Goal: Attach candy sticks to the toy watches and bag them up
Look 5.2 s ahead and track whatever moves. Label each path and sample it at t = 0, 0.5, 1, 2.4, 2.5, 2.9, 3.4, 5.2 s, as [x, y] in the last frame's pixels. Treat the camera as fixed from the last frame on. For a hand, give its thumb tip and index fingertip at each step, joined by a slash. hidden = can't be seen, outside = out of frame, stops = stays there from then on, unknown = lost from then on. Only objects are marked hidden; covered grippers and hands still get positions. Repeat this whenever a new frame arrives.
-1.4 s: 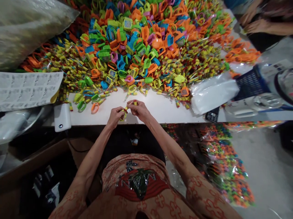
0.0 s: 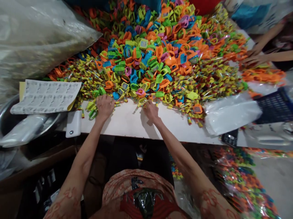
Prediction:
yellow toy watch: [123, 122] [119, 118] [114, 114] stops
blue toy watch: [116, 96] [118, 96] [131, 116] [134, 130] [133, 130] hidden hidden [113, 117]
yellow wrapped candy stick: [145, 106] [149, 112] [151, 117] [141, 119] [140, 120] hidden hidden hidden
yellow toy watch: [142, 102] [142, 102] [142, 102] [142, 102] [142, 102] [142, 102] hidden [143, 118]
left hand: [113, 101]/[112, 99] [119, 98]/[117, 98] [132, 116]/[131, 115] [140, 123]/[138, 128] [140, 124]/[137, 128] [124, 106]/[123, 103] [128, 109]/[130, 110] [151, 116]/[146, 113]
right hand: [145, 107]/[143, 106] [148, 114]/[147, 113] [148, 118]/[150, 117] [141, 119]/[143, 116] [140, 119]/[142, 117] [142, 111]/[144, 110] [153, 107]/[152, 103] [154, 115]/[157, 116]

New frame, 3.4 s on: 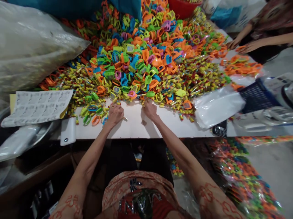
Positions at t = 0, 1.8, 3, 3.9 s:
yellow toy watch: hidden [136, 120] [137, 130] [136, 134]
yellow wrapped candy stick: hidden [149, 116] [145, 126] [145, 130]
left hand: [121, 111]/[123, 112] [142, 116]/[138, 114] [140, 133]/[144, 121] [140, 130]/[144, 125]
right hand: [145, 107]/[144, 104] [145, 115]/[148, 116] [144, 129]/[144, 126] [145, 132]/[144, 130]

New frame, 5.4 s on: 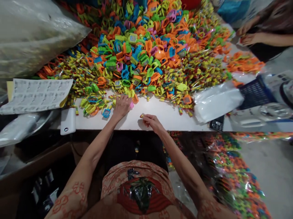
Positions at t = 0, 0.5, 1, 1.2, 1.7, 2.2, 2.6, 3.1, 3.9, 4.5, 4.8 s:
pink toy watch: [131, 105] [135, 116] [134, 124] [133, 127] [133, 130] [128, 130] [113, 123] [98, 115] stops
yellow wrapped candy stick: [143, 116] [140, 115] [141, 120] [140, 120] [140, 125] [133, 126] hidden hidden hidden hidden hidden
yellow toy watch: [131, 93] [131, 93] [131, 93] [131, 93] [131, 93] [131, 93] [131, 93] [132, 92] [131, 104] [130, 112] [132, 113]
yellow wrapped candy stick: hidden hidden hidden hidden hidden hidden hidden [139, 104] [140, 101] [137, 109] [137, 111]
left hand: [128, 103]/[131, 100] [138, 118]/[136, 116] [136, 123]/[137, 122] [136, 125]/[136, 126] [137, 130]/[137, 131] [136, 127]/[130, 130] [107, 104]/[104, 104] [132, 96]/[132, 97] [133, 104]/[131, 104] [135, 112]/[131, 112] [135, 113]/[132, 112]
right hand: [141, 116]/[143, 121] [137, 116]/[137, 115] [140, 120]/[139, 119] [139, 121]/[139, 120] [141, 126]/[139, 125] [134, 127]/[133, 125] [127, 103]/[122, 100] [142, 106]/[141, 106] [141, 103]/[140, 104] [139, 110]/[137, 111] [140, 112]/[138, 115]

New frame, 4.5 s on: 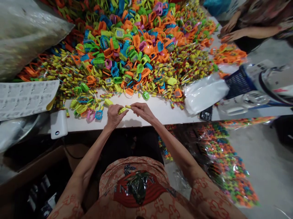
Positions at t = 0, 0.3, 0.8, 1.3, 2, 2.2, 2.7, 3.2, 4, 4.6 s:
yellow toy watch: [123, 110] [124, 112] [122, 120] [102, 98] [102, 98] [102, 98] [102, 98] [102, 98] [102, 98] hidden
yellow wrapped candy stick: [128, 107] [129, 109] [127, 117] hidden hidden hidden hidden hidden hidden hidden
orange toy watch: [129, 92] [129, 92] [129, 92] [129, 92] [129, 108] [129, 109] [128, 111] [128, 113] [117, 117] hidden
yellow wrapped candy stick: hidden hidden hidden hidden [133, 104] [133, 105] [131, 110] [132, 110] [122, 116] hidden
left hand: [127, 110]/[123, 110] [128, 111]/[125, 110] [126, 121]/[125, 121] [120, 97]/[120, 90] [132, 109]/[128, 111] [131, 109]/[127, 111] [130, 111]/[127, 113] [130, 112]/[127, 114] [121, 118]/[119, 119] [101, 102]/[104, 97]
right hand: [130, 107]/[128, 109] [131, 109]/[130, 112] [129, 118]/[129, 121] [139, 95]/[137, 92] [131, 103]/[134, 102] [131, 106]/[132, 105] [131, 107]/[130, 109] [130, 110]/[130, 110] [118, 119]/[123, 117] [112, 98]/[111, 97]

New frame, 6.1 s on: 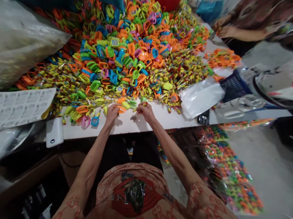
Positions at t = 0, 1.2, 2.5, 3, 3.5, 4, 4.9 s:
orange toy watch: [120, 110] [120, 126] [102, 112] stops
yellow wrapped candy stick: [137, 109] [127, 118] hidden hidden hidden hidden hidden
yellow toy watch: [126, 105] [126, 105] [127, 107] [127, 114] [125, 123] [124, 125] [110, 118]
yellow wrapped candy stick: hidden hidden [135, 108] [134, 113] [132, 118] [130, 120] [117, 117]
left hand: [119, 109]/[121, 108] [122, 123]/[125, 124] [123, 107]/[125, 106] [129, 114]/[128, 113] [126, 122]/[126, 122] [124, 124]/[127, 125] [112, 120]/[112, 120]
right hand: [137, 108]/[139, 107] [127, 118]/[129, 116] [132, 107]/[134, 108] [130, 114]/[132, 112] [128, 121]/[129, 119] [129, 123]/[129, 121] [126, 118]/[125, 117]

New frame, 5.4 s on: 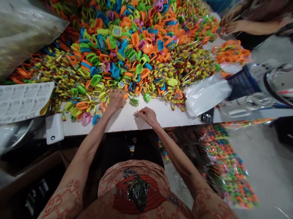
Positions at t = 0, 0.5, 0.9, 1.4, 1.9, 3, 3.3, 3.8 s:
orange toy watch: [125, 96] [128, 113] [128, 117] [128, 120] [116, 121] [94, 104] stops
yellow wrapped candy stick: [138, 113] [134, 110] [133, 113] [131, 117] [122, 117] hidden hidden hidden
green toy watch: [134, 102] [134, 102] [134, 102] [134, 102] [134, 102] [133, 108] [130, 115] [129, 120]
yellow wrapped candy stick: hidden hidden hidden hidden hidden [140, 109] [138, 114] [135, 119]
left hand: [125, 98]/[125, 96] [133, 113]/[131, 110] [133, 116]/[131, 113] [132, 118]/[129, 118] [121, 120]/[118, 122] [138, 112]/[134, 106] [138, 118]/[132, 115] [136, 125]/[132, 122]
right hand: [136, 112]/[138, 115] [134, 108]/[138, 108] [133, 111]/[136, 112] [131, 117]/[133, 117] [123, 110]/[124, 114] [138, 108]/[139, 108] [136, 113]/[136, 112] [135, 120]/[133, 118]

